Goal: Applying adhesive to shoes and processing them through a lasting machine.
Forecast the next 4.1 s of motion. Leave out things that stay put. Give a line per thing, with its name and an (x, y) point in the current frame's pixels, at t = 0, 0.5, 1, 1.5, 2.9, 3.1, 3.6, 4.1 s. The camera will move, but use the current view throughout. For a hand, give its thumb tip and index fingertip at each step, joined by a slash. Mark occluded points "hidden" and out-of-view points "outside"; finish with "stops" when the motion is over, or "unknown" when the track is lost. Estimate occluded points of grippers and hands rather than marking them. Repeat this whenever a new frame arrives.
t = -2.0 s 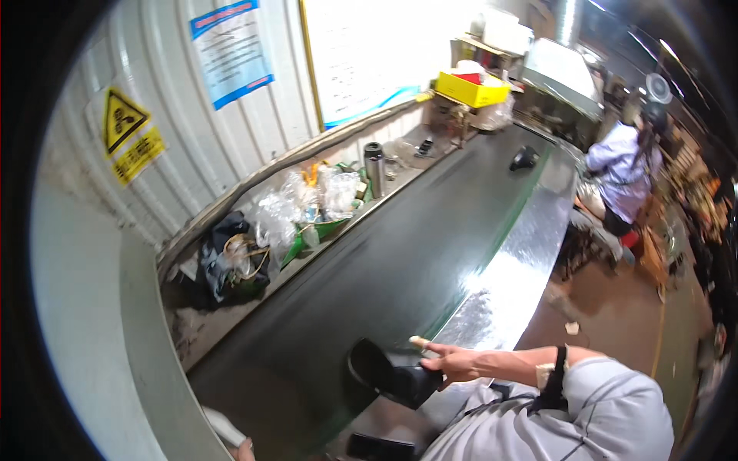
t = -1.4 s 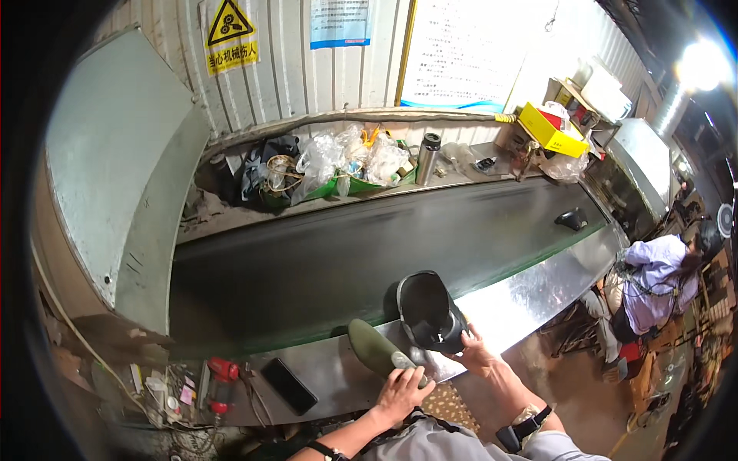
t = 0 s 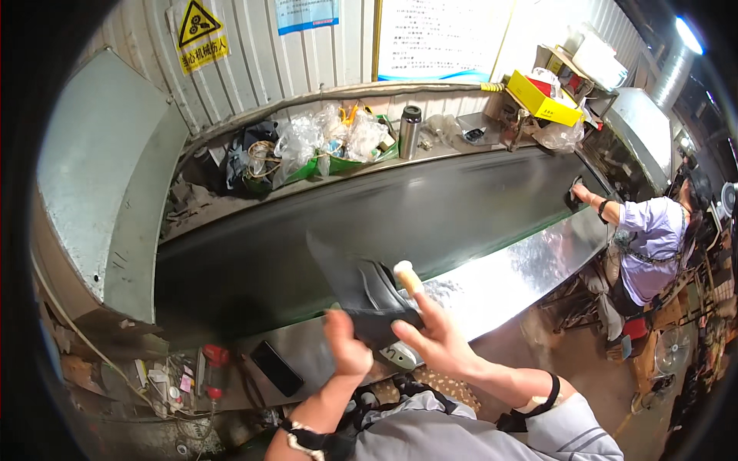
black leather shoe upper: (367, 300) (369, 338) (391, 351) (373, 393) outside outside outside outside
green shoe last: (400, 353) (405, 368) (419, 373) (420, 411) outside outside stops
left hand: (322, 303)/(351, 307) (341, 307)/(342, 312) (359, 322)/(342, 329) (327, 373)/(318, 375) outside stops
right hand: (395, 335)/(406, 294) (409, 389)/(405, 377) (420, 389)/(424, 353) (386, 378)/(387, 358) outside outside outside outside

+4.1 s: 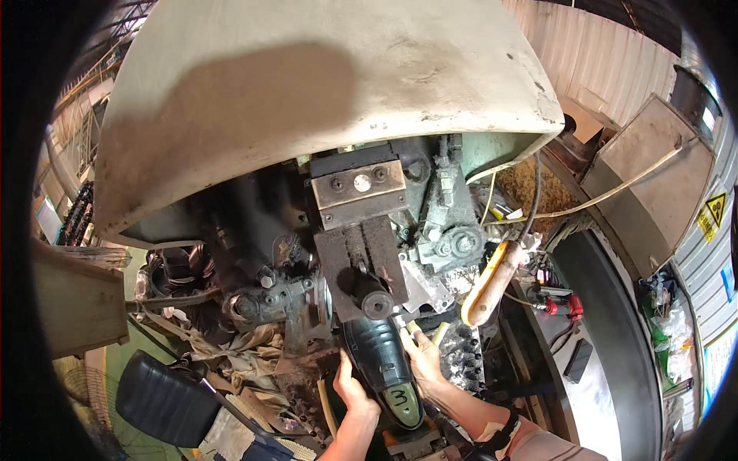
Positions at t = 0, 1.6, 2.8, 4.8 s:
left hand: (341, 351)/(358, 345) outside unknown
right hand: (403, 331)/(403, 321) outside/(343, 453) unknown

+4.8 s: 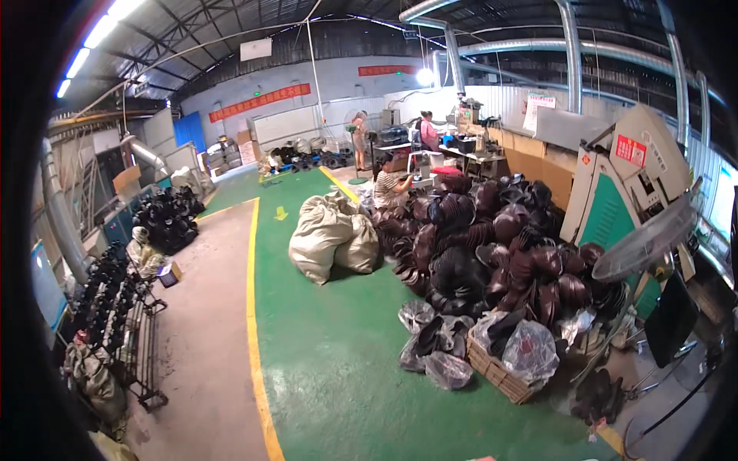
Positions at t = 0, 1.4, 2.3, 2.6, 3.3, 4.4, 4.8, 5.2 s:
left hand: outside (480, 453)/(477, 449) unknown

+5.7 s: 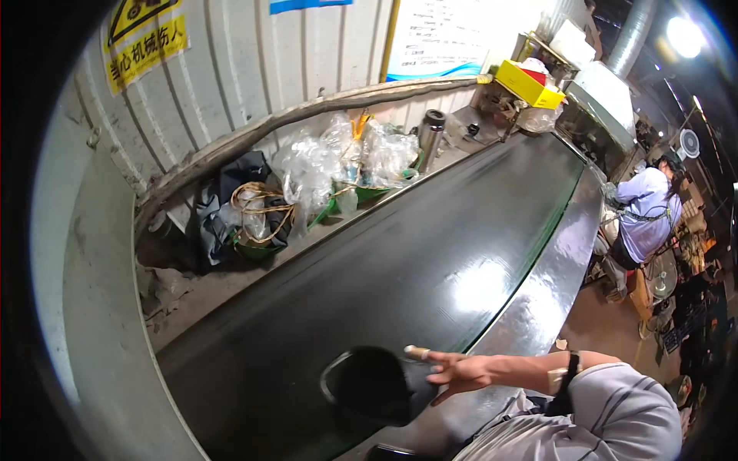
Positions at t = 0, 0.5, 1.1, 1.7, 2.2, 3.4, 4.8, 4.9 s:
black leather shoe upper: (378, 385) (529, 341) (596, 335) (615, 373) (514, 378) outside hidden hidden
green shoe last: hidden (343, 421) (522, 376) (522, 376) (526, 379) (565, 441) hidden hidden
left hand: (204, 412)/(191, 403) (342, 441)/(326, 426) (576, 346)/(563, 343) (563, 384)/(554, 376) (445, 363)/(442, 367) outside unknown
right hand: (427, 378)/(414, 355) (531, 330)/(512, 330) (565, 330)/(548, 324) (597, 366)/(578, 336) (535, 393)/(533, 389) (524, 450)/(495, 436) unknown

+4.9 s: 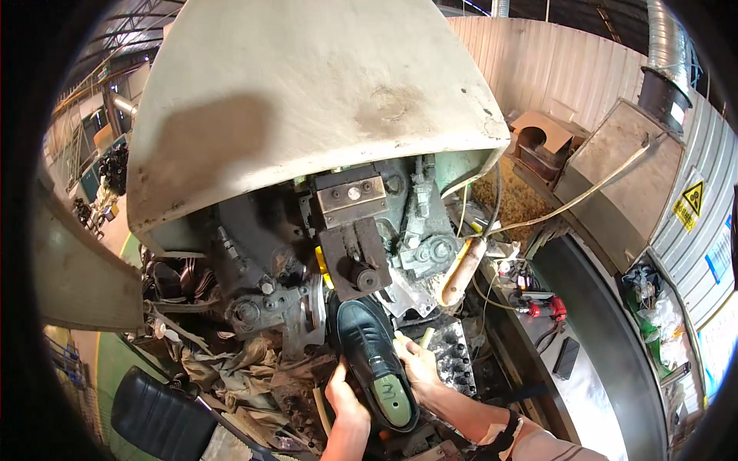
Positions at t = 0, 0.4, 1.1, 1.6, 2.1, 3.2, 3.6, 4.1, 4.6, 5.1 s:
black leather shoe upper: hidden hidden hidden hidden outside (603, 422) (640, 460) hidden hidden hidden
green shoe last: hidden hidden hidden hidden hidden (624, 421) outside hidden hidden hidden
left hand: (339, 360)/(353, 353) (337, 359)/(350, 353) (334, 358)/(352, 351) (365, 454)/(358, 437) outside/(294, 451) (583, 402)/(575, 400) (499, 435)/(499, 425) outside outside outside
right hand: (394, 343)/(395, 334) (392, 342)/(391, 332) (392, 340)/(388, 332) (457, 346)/(460, 337) (423, 440)/(417, 412) (610, 436)/(606, 429) (637, 455)/(633, 454) (566, 418)/(577, 403) (515, 446)/(515, 445) (510, 419)/(509, 419)

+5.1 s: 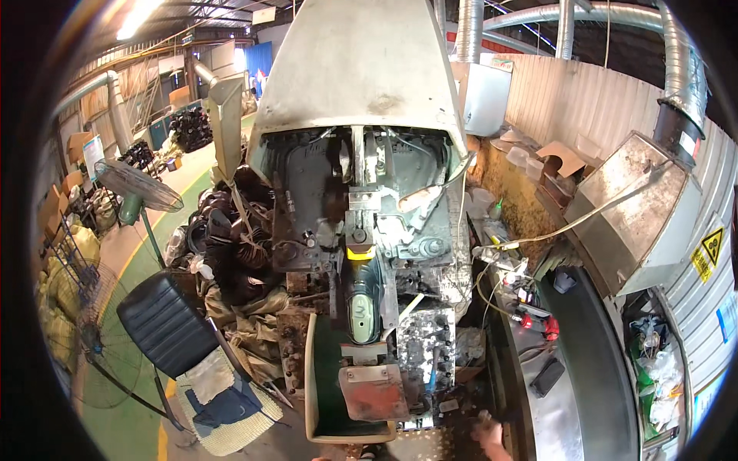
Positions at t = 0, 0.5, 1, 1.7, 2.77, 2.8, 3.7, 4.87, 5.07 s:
black leather shoe upper: (362, 288) (340, 296) (351, 296) (400, 377) outside outside outside stops
green shoe last: (362, 316) (336, 322) (343, 322) (430, 425) hidden hidden hidden hidden hidden
black leather shoe upper: (564, 279) (564, 279) (564, 279) (564, 279) (564, 279) (564, 279) (590, 365) (597, 429) (559, 431)
green shoe last: hidden hidden hidden hidden hidden hidden hidden (565, 414) (530, 459)
left hand: outside (271, 432)/(270, 429) (279, 387)/(279, 384) (388, 339)/(398, 332) (508, 382)/(514, 375) (516, 375)/(522, 367) (533, 297)/(540, 286) (566, 405)/(564, 422) (556, 413)/(551, 414)
right hand: (462, 427)/(462, 428) (327, 342)/(369, 294) (332, 340)/(371, 292) (409, 459)/(458, 400) outside outside (579, 395)/(574, 401) outside outside/(527, 459)

